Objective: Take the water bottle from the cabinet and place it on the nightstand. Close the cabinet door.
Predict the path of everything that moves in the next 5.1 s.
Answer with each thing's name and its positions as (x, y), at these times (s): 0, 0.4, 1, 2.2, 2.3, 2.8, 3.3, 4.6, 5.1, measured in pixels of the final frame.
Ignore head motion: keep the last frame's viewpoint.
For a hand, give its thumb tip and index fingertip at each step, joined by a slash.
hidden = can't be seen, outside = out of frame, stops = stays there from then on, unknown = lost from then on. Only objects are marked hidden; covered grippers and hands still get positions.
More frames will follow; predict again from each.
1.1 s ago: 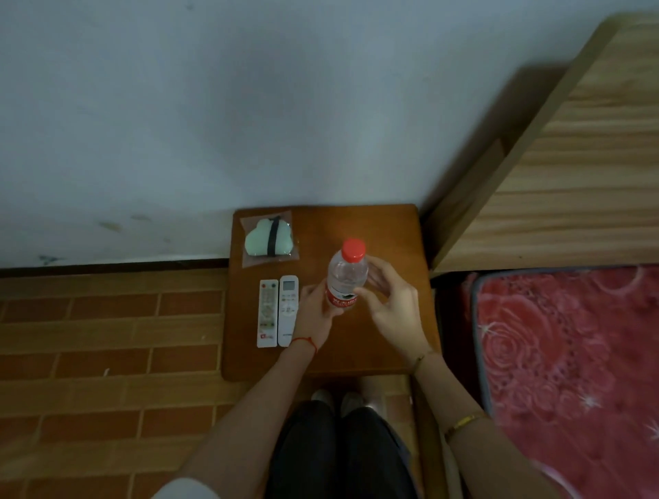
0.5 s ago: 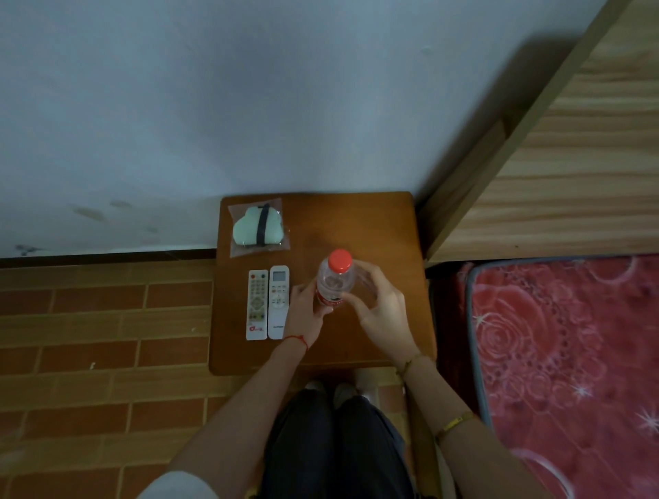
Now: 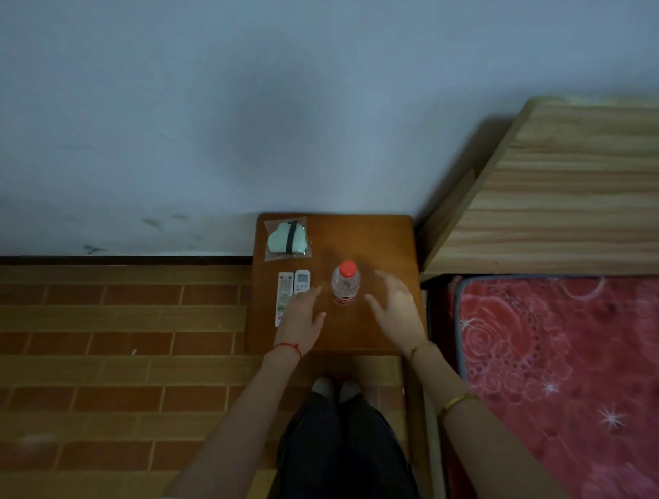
left hand: (324, 311)/(318, 284) (283, 305)/(276, 259) (96, 413)/(79, 341) unknown
right hand: (368, 296)/(378, 270) (397, 286)/(410, 248) (318, 319)/(324, 259) unknown

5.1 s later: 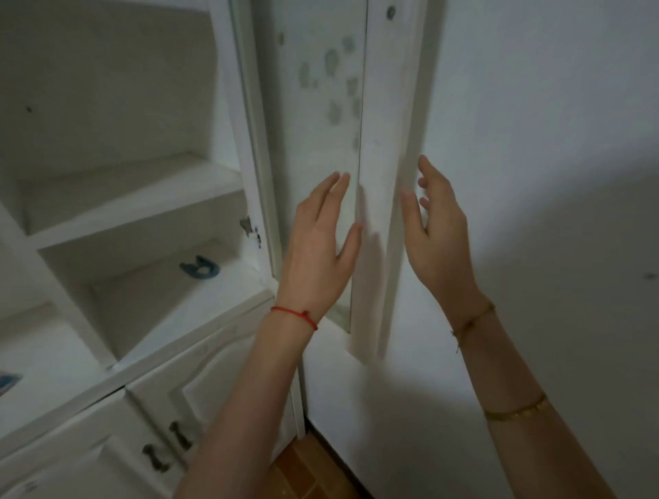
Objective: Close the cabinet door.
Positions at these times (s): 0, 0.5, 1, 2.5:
white cabinet door with glass pane: (332, 154) (327, 145) (223, 156) (106, 134)
left hand: (355, 221)/(342, 175) (377, 232)/(358, 176) (256, 274)/(212, 217) (27, 243)/outside
right hand: (411, 191)/(424, 161) (394, 174)/(385, 155) (253, 221)/(241, 174) (27, 223)/outside

